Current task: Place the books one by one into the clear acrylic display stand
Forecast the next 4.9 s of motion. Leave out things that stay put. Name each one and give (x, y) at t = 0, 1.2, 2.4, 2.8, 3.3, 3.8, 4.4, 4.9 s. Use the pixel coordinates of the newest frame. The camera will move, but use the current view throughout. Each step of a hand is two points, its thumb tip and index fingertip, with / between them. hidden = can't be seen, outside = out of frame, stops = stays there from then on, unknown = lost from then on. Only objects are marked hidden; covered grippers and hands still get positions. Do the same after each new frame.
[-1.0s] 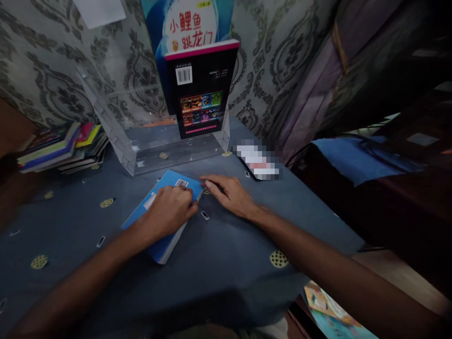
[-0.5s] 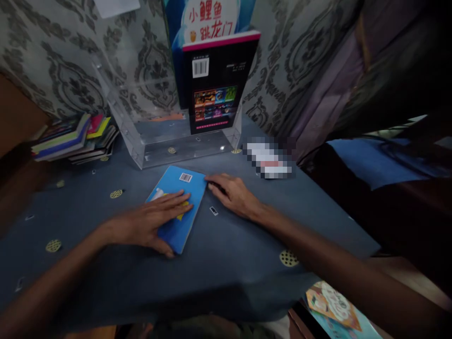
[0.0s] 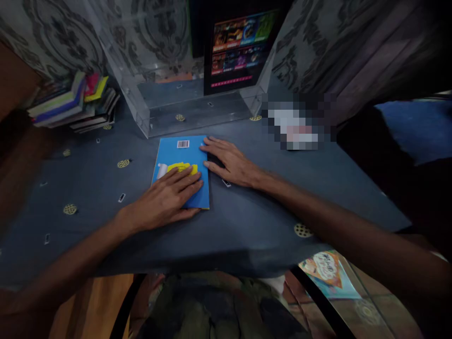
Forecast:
blue book with yellow heart: (181, 171) (179, 175) (180, 186) (197, 167) (202, 171) stops
left hand: (197, 208)/(205, 184) (170, 170)/(172, 153) (121, 188)/(161, 176) (160, 145)/(169, 153) (172, 147)/(179, 144) (177, 150)/(184, 146) (194, 143)/(204, 142) (192, 140)/(205, 138)
right hand: (204, 164)/(198, 148) (205, 203)/(191, 182) (226, 197)/(227, 196) (202, 114)/(216, 142) (202, 140)/(194, 141) (196, 151)/(186, 145) (212, 141)/(200, 135) unknown

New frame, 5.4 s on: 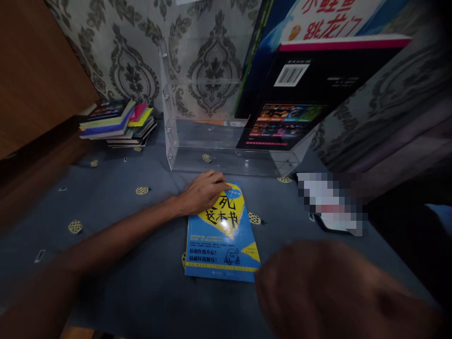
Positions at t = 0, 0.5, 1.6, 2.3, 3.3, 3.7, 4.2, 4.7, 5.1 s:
blue book with yellow heart: (221, 228) (221, 227) (214, 210) (213, 208) (213, 213) stops
left hand: (220, 189)/(230, 190) (225, 194)/(243, 191) (220, 190)/(240, 189) (221, 196)/(238, 196) (224, 217)/(240, 219) (217, 240)/(244, 247) (211, 257)/(232, 253) (172, 242)/(195, 241) (186, 215)/(198, 205)
right hand: outside (243, 219)/(231, 202) (234, 258)/(227, 219) (234, 252)/(228, 219) (248, 239)/(236, 231) (254, 230)/(241, 228) (247, 243)/(236, 239) (229, 263)/(214, 249) (208, 221)/(198, 203)

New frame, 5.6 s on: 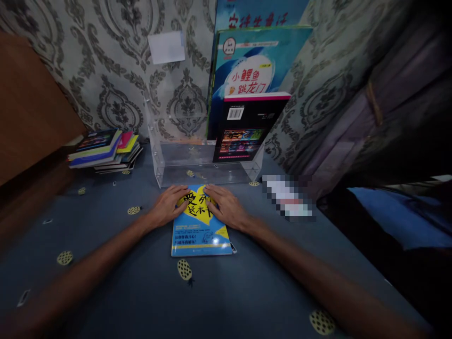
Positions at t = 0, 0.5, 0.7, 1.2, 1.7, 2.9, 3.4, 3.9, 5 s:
blue book with yellow heart: (201, 218) (201, 218) (201, 218) (203, 226) (196, 240) (203, 243) (195, 242) (192, 236) (198, 226)
left hand: (188, 201)/(191, 193) (199, 200)/(201, 197) (206, 197)/(213, 188) (202, 195)/(210, 184) (218, 212)/(227, 207) (219, 222)/(212, 228) (220, 232)/(217, 226) (206, 261)/(213, 223) (204, 262)/(208, 246)
right hand: (206, 203)/(200, 192) (213, 207)/(208, 193) (215, 207)/(214, 189) (215, 208)/(217, 185) (230, 194)/(223, 189) (240, 202)/(229, 194) (225, 218)/(219, 219) (221, 215)/(213, 204) (208, 226)/(205, 213)

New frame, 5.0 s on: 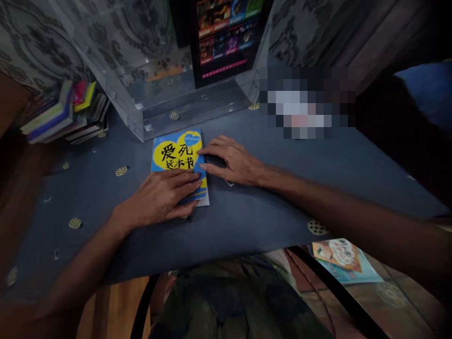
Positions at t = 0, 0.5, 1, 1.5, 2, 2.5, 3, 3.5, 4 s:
blue book with yellow heart: (179, 169) (179, 168) (178, 170) (176, 171) (176, 172) (174, 174) (174, 174) (180, 174) (180, 155)
left hand: (197, 202)/(202, 187) (199, 204)/(201, 188) (196, 157)/(206, 145) (182, 149)/(187, 135) (163, 155)/(168, 141) (162, 155)/(166, 143) (159, 153)/(160, 142) (154, 148)/(153, 143) (156, 139)/(160, 124)
right hand: (199, 167)/(196, 156) (200, 199)/(193, 153) (200, 200)/(197, 140) (202, 202)/(193, 148) (191, 177)/(188, 138) (182, 212)/(171, 180) (180, 179)/(187, 148) (185, 177)/(191, 148) (195, 150)/(202, 124)

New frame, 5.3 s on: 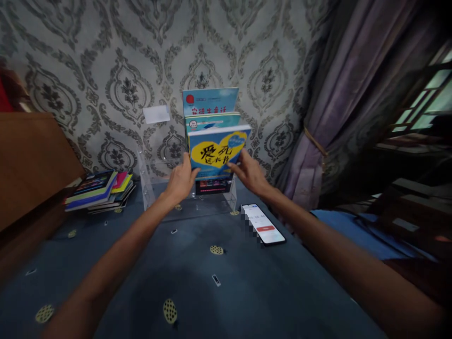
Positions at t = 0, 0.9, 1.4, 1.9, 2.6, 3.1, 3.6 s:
blue book with yellow heart: (215, 155) (216, 163) (213, 165) (215, 171) stops
left hand: (197, 169)/(191, 155) (200, 174)/(194, 164) (199, 173)/(194, 165) (197, 173)/(194, 169) (200, 176)/(197, 175) stops
right hand: (228, 165)/(228, 157) (228, 168)/(230, 166) (227, 169)/(227, 164) (228, 176)/(227, 173) (231, 175)/(230, 173) (231, 172)/(229, 165) (229, 165)/(229, 154)

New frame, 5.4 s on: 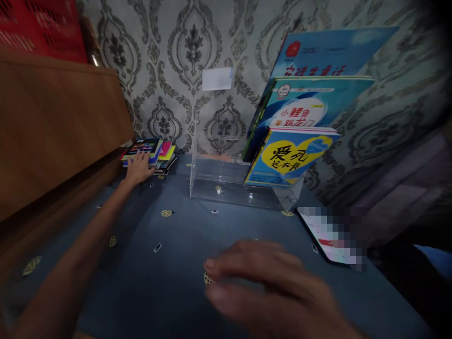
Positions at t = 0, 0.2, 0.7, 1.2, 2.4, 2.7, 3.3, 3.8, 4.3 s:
black book with blue stripe: (143, 148) (141, 148) (144, 147) (143, 152) (203, 255) (238, 249) (243, 242) (258, 246) (280, 244)
left hand: (152, 166)/(148, 152) (153, 160)/(152, 152) (158, 159)/(151, 149) (146, 165)/(150, 155) (182, 285)/(200, 266) (186, 258)/(213, 262) (182, 240)/(208, 238) (241, 269)/(242, 247) (247, 267)/(249, 256)

